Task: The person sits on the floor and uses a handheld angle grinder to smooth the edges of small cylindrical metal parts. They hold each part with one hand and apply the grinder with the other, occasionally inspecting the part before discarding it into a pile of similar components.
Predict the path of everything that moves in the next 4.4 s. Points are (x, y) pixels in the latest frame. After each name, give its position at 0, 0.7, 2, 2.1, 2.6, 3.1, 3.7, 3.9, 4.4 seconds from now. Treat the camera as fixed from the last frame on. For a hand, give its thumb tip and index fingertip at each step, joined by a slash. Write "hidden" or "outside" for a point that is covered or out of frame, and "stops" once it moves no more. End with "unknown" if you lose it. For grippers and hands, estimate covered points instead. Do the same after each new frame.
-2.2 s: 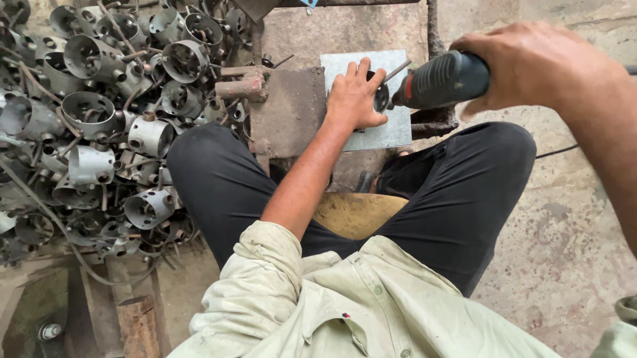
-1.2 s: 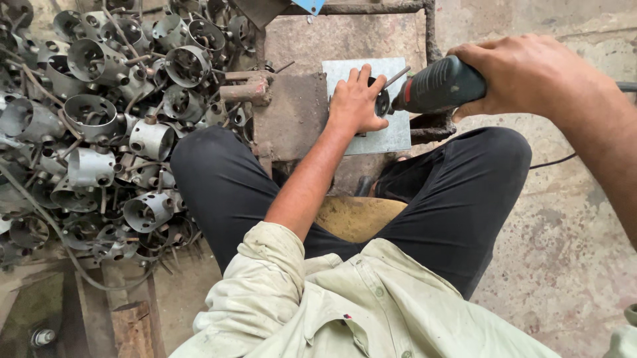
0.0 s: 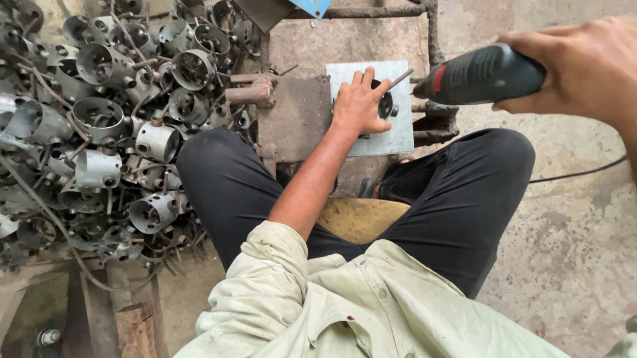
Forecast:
grey electric drill: (480, 77) (440, 108) (414, 131) (412, 132) (405, 130) (409, 126) (407, 123) stops
left hand: (382, 124)/(386, 83) (381, 124)/(369, 78) (349, 352)/(344, 348) (351, 346)/(344, 342) outside/(344, 353) (347, 349)/(336, 336) (365, 354)/(372, 336) outside/(378, 353) (386, 143)/(388, 138)
right hand: (506, 107)/(504, 44) (456, 136)/(463, 104) (429, 165)/(429, 140) (427, 168)/(426, 143) (428, 162)/(415, 138) (419, 164)/(423, 125) (419, 164)/(427, 124) (423, 156)/(438, 118) (397, 155)/(395, 138)

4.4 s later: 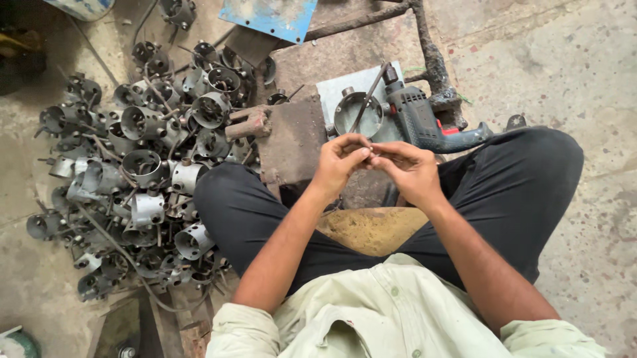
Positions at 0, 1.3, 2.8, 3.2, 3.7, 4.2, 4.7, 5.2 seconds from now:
left hand: (366, 153)/(368, 148) (378, 138)/(353, 97) stops
right hand: (376, 163)/(373, 147) (388, 113)/(386, 108) (387, 112)/(386, 107) (383, 113)/(384, 106) (384, 113)/(385, 106) (386, 112)/(385, 107) (388, 120)/(391, 111) (396, 115)/(391, 101)

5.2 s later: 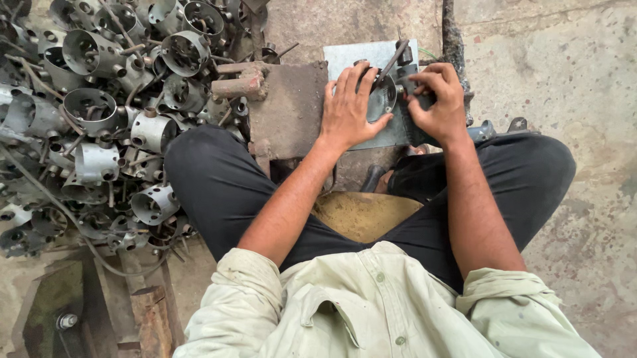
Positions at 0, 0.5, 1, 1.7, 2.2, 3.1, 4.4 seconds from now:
cylindrical metal part with rod: (373, 92) (370, 88) (392, 144) (418, 167) (414, 166) (404, 161) (403, 142)
left hand: (387, 117)/(374, 69) (388, 115)/(399, 76) (387, 157)/(369, 125) (395, 170)/(390, 162) (394, 169)/(392, 160) (381, 151)/(369, 139) (388, 130)/(385, 120)
right hand: (414, 97)/(413, 80) (427, 87)/(429, 68) (400, 166)/(421, 85) (421, 193)/(463, 112) (418, 189)/(456, 111) (401, 183)/(445, 109) (409, 153)/(432, 86)

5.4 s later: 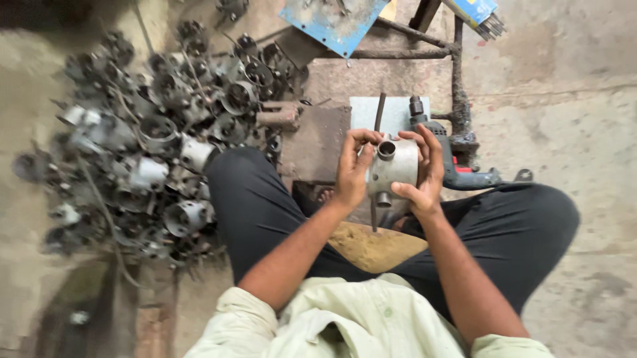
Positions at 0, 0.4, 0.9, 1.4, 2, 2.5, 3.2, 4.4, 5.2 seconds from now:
cylindrical metal part with rod: (392, 167) (391, 165) (397, 165) (394, 164) (395, 166) (397, 162) (424, 155) (151, 246) hidden
left hand: (370, 146)/(374, 141) (377, 145)/(369, 132) (385, 152)/(377, 135) (381, 145)/(379, 136) (379, 140)/(380, 138) (365, 122)/(369, 123) outside/(322, 357) (147, 265)/(138, 276) (234, 203)/(231, 200)
right hand: (393, 184)/(422, 123) (397, 177)/(412, 123) (404, 177)/(414, 127) (402, 173)/(410, 126) (403, 177)/(413, 128) (403, 172)/(415, 125) (449, 155)/(436, 132) (383, 126)/(381, 118) (394, 114)/(392, 105)

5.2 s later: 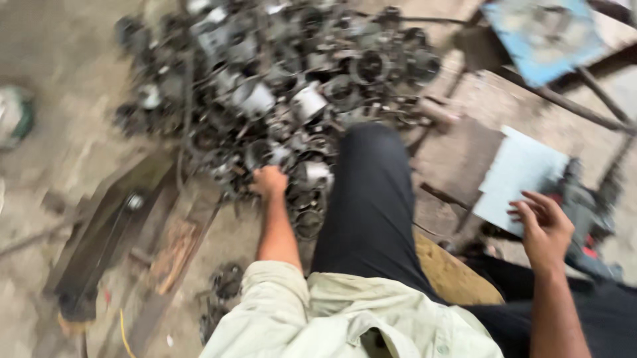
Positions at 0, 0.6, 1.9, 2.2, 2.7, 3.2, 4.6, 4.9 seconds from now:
grey electric drill: (579, 211) (579, 211) (544, 248) (546, 249) (576, 255) (627, 299) (629, 258) (635, 257)
cylindrical metal part with rod: (265, 158) (409, 128) (518, 210) (516, 209) (515, 211) (513, 212) (507, 206) (507, 208)
left hand: (282, 176)/(280, 172) (391, 146)/(373, 112) (516, 235)/(527, 196) (518, 235)/(528, 195) (518, 237)/(530, 198) (593, 298)/(631, 260) (520, 231)/(508, 182) (520, 231)/(511, 182)
right hand: (522, 204)/(524, 194) (588, 260)/(614, 246) (513, 281)/(565, 247) (520, 279)/(556, 243) (559, 286)/(579, 244) (623, 338)/outside (630, 288)/outside (634, 284)/outside

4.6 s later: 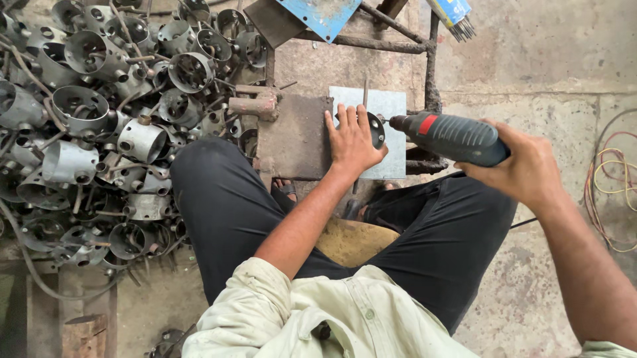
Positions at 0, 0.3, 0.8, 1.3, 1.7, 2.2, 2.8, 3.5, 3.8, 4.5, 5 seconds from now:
grey electric drill: (456, 138) (460, 135) (442, 88) (436, 93) (425, 95) (425, 97) (425, 99) stops
left hand: (386, 147)/(357, 106) (386, 147)/(358, 106) (383, 148)/(355, 107) (377, 149)/(352, 109) (375, 148)/(351, 108) (375, 151)/(350, 111) (376, 152)/(351, 110) (374, 154)/(352, 113) stops
right hand: (465, 165)/(481, 122) (467, 159)/(481, 117) (443, 110)/(480, 65) (442, 122)/(473, 66) (442, 121)/(453, 79) stops

